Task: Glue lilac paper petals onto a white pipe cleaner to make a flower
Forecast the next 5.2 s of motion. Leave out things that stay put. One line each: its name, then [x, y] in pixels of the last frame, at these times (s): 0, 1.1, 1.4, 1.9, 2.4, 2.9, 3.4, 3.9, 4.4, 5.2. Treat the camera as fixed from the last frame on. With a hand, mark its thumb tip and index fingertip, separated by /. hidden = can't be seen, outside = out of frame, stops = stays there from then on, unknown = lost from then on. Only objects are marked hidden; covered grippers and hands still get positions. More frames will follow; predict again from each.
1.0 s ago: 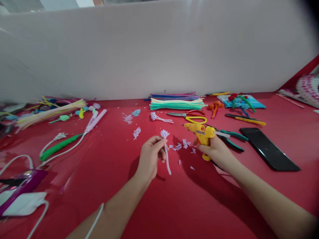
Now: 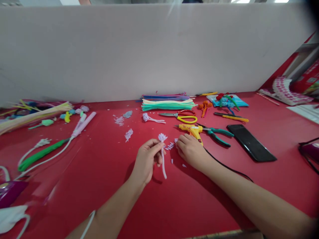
lilac flower on pipe cleaner stem: [162, 142] [169, 148] [171, 147] [173, 148] [172, 149] [173, 149] [170, 148] [172, 151] [172, 152] [173, 149]
left hand: [164, 142]/[162, 149] [171, 151]/[168, 157] [171, 154]/[169, 160] [170, 157]/[169, 161] [171, 155]/[169, 160] [171, 157]/[169, 162] [165, 155]/[167, 159] [165, 158]/[171, 158] [166, 159]/[171, 159] [169, 157]/[170, 147]
right hand: [178, 146]/[179, 148] [181, 150]/[177, 145] [181, 153]/[178, 153] [181, 152]/[179, 154] [182, 155]/[177, 155] [182, 153]/[179, 154] [179, 151]/[179, 156] [179, 156]/[178, 157] [181, 156]/[179, 157] [182, 156]/[182, 158]

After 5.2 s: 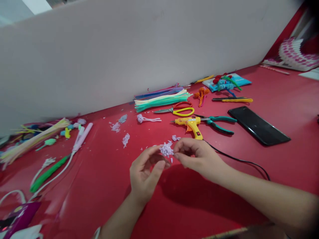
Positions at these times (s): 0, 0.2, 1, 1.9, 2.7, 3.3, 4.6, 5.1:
lilac flower on pipe cleaner stem: [166, 151] [166, 152] [167, 153] [169, 158] [172, 159] [169, 157] [164, 153] [161, 148]
left hand: [163, 161]/[162, 149] [163, 158]/[162, 148] [164, 159]/[164, 149] [174, 166]/[170, 153] [176, 168]/[173, 156] [174, 164]/[171, 153] [163, 157]/[167, 152] [156, 146]/[165, 146]
right hand: [176, 157]/[177, 159] [178, 158]/[178, 161] [175, 156]/[172, 158] [174, 153]/[176, 157] [175, 154]/[175, 156] [175, 153]/[176, 155] [192, 130]/[196, 124] [189, 132]/[189, 132]

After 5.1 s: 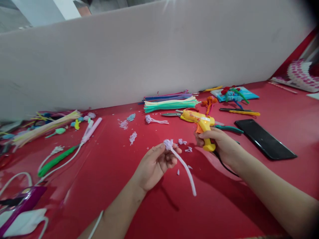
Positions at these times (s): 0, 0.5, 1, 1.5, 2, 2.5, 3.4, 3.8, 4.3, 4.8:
yellow hot glue gun: [201, 123] [205, 133] [193, 153] [190, 161] [190, 160] [190, 159] [190, 159] [190, 159] [190, 159] [187, 157]
lilac flower on pipe cleaner stem: [171, 147] [169, 150] [159, 146] [160, 144] [160, 144] [160, 144] [160, 145] [160, 145] [160, 145] [156, 142]
left hand: [166, 145]/[175, 146] [164, 145]/[171, 147] [154, 141]/[158, 144] [156, 140]/[158, 143] [157, 140]/[159, 145] [157, 141]/[159, 145] [157, 140]/[159, 146] [157, 141]/[159, 146] stops
right hand: [198, 136]/[198, 136] [193, 150]/[191, 146] [186, 162]/[188, 163] [185, 166]/[190, 166] [183, 165]/[192, 167] [183, 165]/[195, 167] [182, 164]/[196, 168] [183, 164]/[197, 168] [182, 164]/[196, 168] [183, 162]/[196, 165]

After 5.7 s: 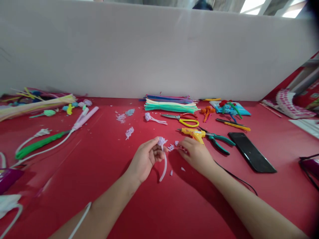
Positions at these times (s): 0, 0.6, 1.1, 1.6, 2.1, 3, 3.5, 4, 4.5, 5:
lilac flower on pipe cleaner stem: [162, 145] [166, 150] [164, 149] [166, 151] [165, 150] [172, 158] [172, 157] [171, 148] [174, 151] [175, 150]
small lilac petal: hidden hidden hidden hidden [178, 153] [173, 160] [173, 159] hidden hidden hidden
left hand: [158, 139]/[162, 145] [165, 143]/[167, 150] [164, 143]/[166, 151] [165, 145]/[167, 152] [165, 145]/[168, 151] [172, 152]/[175, 159] [173, 151]/[175, 157] [173, 153]/[169, 143] [176, 157]/[172, 147] [174, 154]/[172, 147]
right hand: [182, 146]/[181, 148] [181, 151]/[178, 152] [177, 164]/[175, 165] [174, 164]/[172, 166] [182, 152]/[178, 153] [178, 157]/[174, 159] [178, 157]/[175, 158] [179, 156]/[178, 158] [179, 155]/[180, 157] [182, 153]/[181, 155]

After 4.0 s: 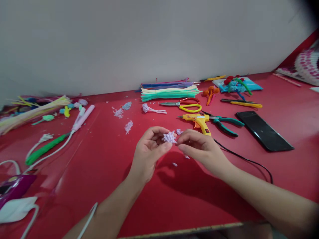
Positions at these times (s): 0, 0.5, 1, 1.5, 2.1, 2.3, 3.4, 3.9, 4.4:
lilac flower on pipe cleaner stem: [170, 138] [173, 142] [175, 140] [176, 140] stops
left hand: [172, 143]/[167, 134] [176, 148]/[171, 138] [174, 144]/[170, 137] [175, 145]/[172, 135] [175, 144]/[173, 136] [176, 145]/[173, 137] [179, 147]/[174, 141] stops

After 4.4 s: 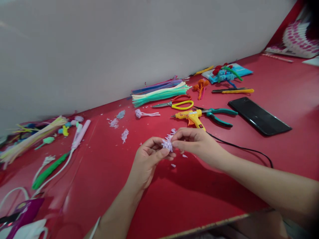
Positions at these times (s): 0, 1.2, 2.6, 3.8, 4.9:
yellow hot glue gun: [192, 116] [192, 116] [190, 117] [184, 151] [184, 150]
lilac flower on pipe cleaner stem: [167, 145] [172, 138] [155, 137] [150, 140] [150, 140]
left hand: [170, 150]/[166, 144] [153, 140]/[155, 147] [149, 138]/[151, 136] [145, 135]/[146, 140] [146, 134]/[147, 140]
right hand: [173, 144]/[173, 145] [177, 140]/[176, 143] [187, 130]/[185, 126] [179, 156]/[183, 155] [177, 157]/[183, 157]

